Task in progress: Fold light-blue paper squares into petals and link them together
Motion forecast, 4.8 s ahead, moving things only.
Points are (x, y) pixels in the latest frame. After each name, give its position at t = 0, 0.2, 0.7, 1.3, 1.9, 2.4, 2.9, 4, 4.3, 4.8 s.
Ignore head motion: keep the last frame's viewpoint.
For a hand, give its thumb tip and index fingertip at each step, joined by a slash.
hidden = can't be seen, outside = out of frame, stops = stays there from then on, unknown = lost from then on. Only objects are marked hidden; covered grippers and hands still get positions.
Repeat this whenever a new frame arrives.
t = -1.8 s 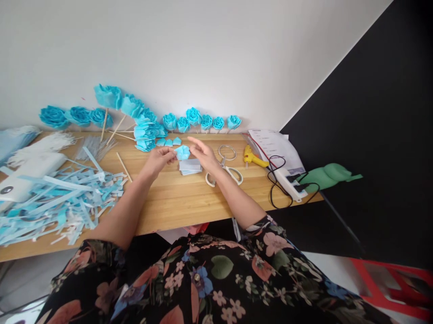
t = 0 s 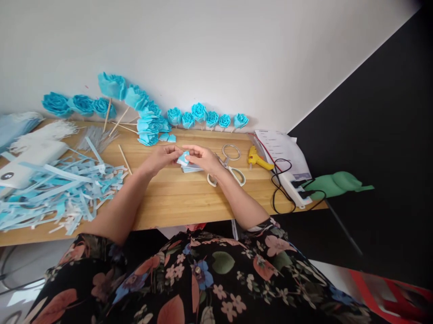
light-blue and white folded paper petal: (184, 157) (187, 154) (184, 148) (186, 144) (189, 147) (189, 148) (186, 145) (184, 148) (187, 144) (188, 148)
left hand: (187, 153)/(180, 158) (188, 151)/(182, 156) (184, 150)/(180, 153) (182, 146)/(179, 149) (186, 151)/(186, 152) (186, 152)/(187, 154) (180, 144)/(180, 144) (183, 150)/(180, 151) (184, 148)/(181, 151) (185, 151)/(186, 150)
right hand: (185, 158)/(180, 149) (186, 155)/(186, 148) (186, 151)/(186, 149) (190, 148)/(189, 150) (189, 152)/(186, 154) (189, 153)/(186, 155) (189, 149)/(189, 152) (189, 152)/(189, 154) (190, 149)/(189, 151) (188, 152)/(185, 153)

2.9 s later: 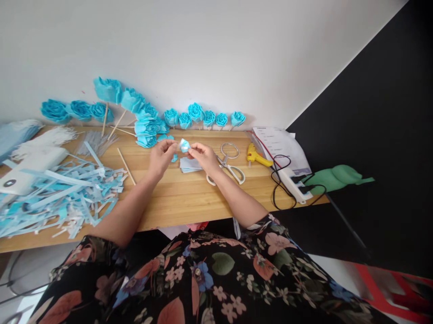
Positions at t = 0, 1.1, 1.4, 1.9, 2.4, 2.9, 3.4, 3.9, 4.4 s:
left hand: (178, 145)/(178, 145) (181, 151)/(178, 152) (182, 149)/(179, 151) (183, 151)/(184, 150) (182, 152)/(185, 153) (182, 150)/(184, 152) (181, 149)/(178, 152) (180, 148)/(177, 151) (185, 151)/(183, 154)

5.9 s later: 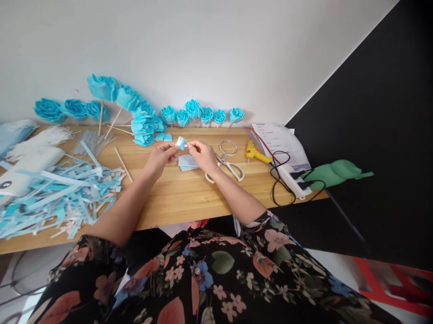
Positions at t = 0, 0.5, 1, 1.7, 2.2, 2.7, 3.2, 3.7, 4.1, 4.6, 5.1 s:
light-blue and white folded paper petal: (181, 143) (178, 140) (174, 137) (182, 147) (184, 148) stops
right hand: (188, 146)/(186, 150) (133, 144)/(128, 141) (159, 130)/(149, 121) (185, 145)/(184, 146) (187, 148)/(185, 149) (186, 150)/(182, 152) (185, 150)/(181, 152) (185, 151)/(182, 152) (185, 151)/(182, 152) (187, 148)/(184, 149) (185, 148)/(188, 153)

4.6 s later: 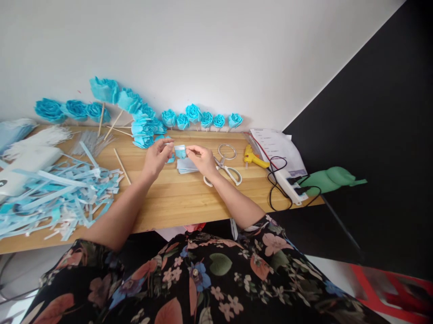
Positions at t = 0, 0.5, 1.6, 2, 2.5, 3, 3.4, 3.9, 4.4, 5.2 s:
left hand: (174, 144)/(175, 143) (179, 151)/(176, 155) (180, 152)/(181, 151) (181, 153)/(182, 153) (180, 153)/(182, 155) (181, 154)/(181, 155) (182, 153)/(182, 155) (177, 149)/(178, 153) (178, 149)/(175, 152) (182, 153)/(181, 154)

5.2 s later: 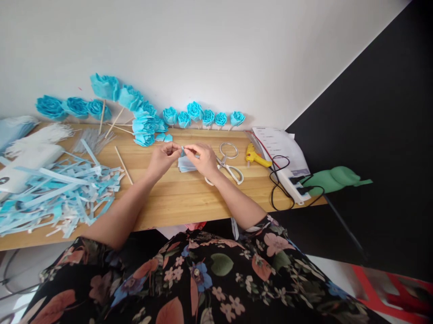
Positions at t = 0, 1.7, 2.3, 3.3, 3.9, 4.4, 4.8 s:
light-blue and white folded paper petal: (183, 151) hidden (183, 123) (187, 149) stops
light-blue folded paper petal: (170, 158) (170, 158) (170, 158) (172, 156) (180, 154) (181, 151) (183, 154)
left hand: (183, 151)/(182, 152) (168, 139)/(173, 149) (150, 134)/(150, 130) (167, 153)/(166, 155) (180, 149)/(178, 148) (182, 147)/(179, 153) (178, 140)/(183, 152)
right hand: (185, 150)/(183, 150) (147, 137)/(139, 125) (184, 121)/(185, 123) (189, 147)/(189, 146) stops

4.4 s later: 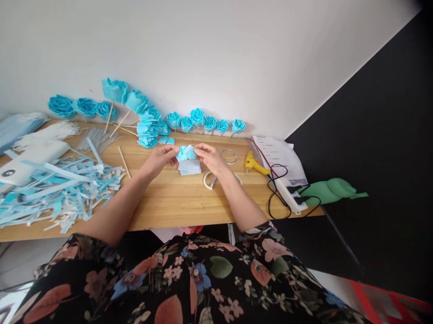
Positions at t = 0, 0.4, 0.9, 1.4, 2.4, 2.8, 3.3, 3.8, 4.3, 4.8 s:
light-blue folded paper petal: (182, 154) (184, 157) (181, 148) (184, 148) (183, 148) (184, 148) (183, 149) (185, 149) (184, 148) (181, 143)
right hand: (194, 149)/(193, 150) (191, 151)/(191, 151) (198, 143)/(196, 143) (186, 157)/(186, 151) (187, 157)/(187, 149) (188, 156)/(187, 149) (187, 156)/(186, 149) (189, 155)/(187, 147) (191, 151)/(189, 147) (190, 150)/(191, 152)

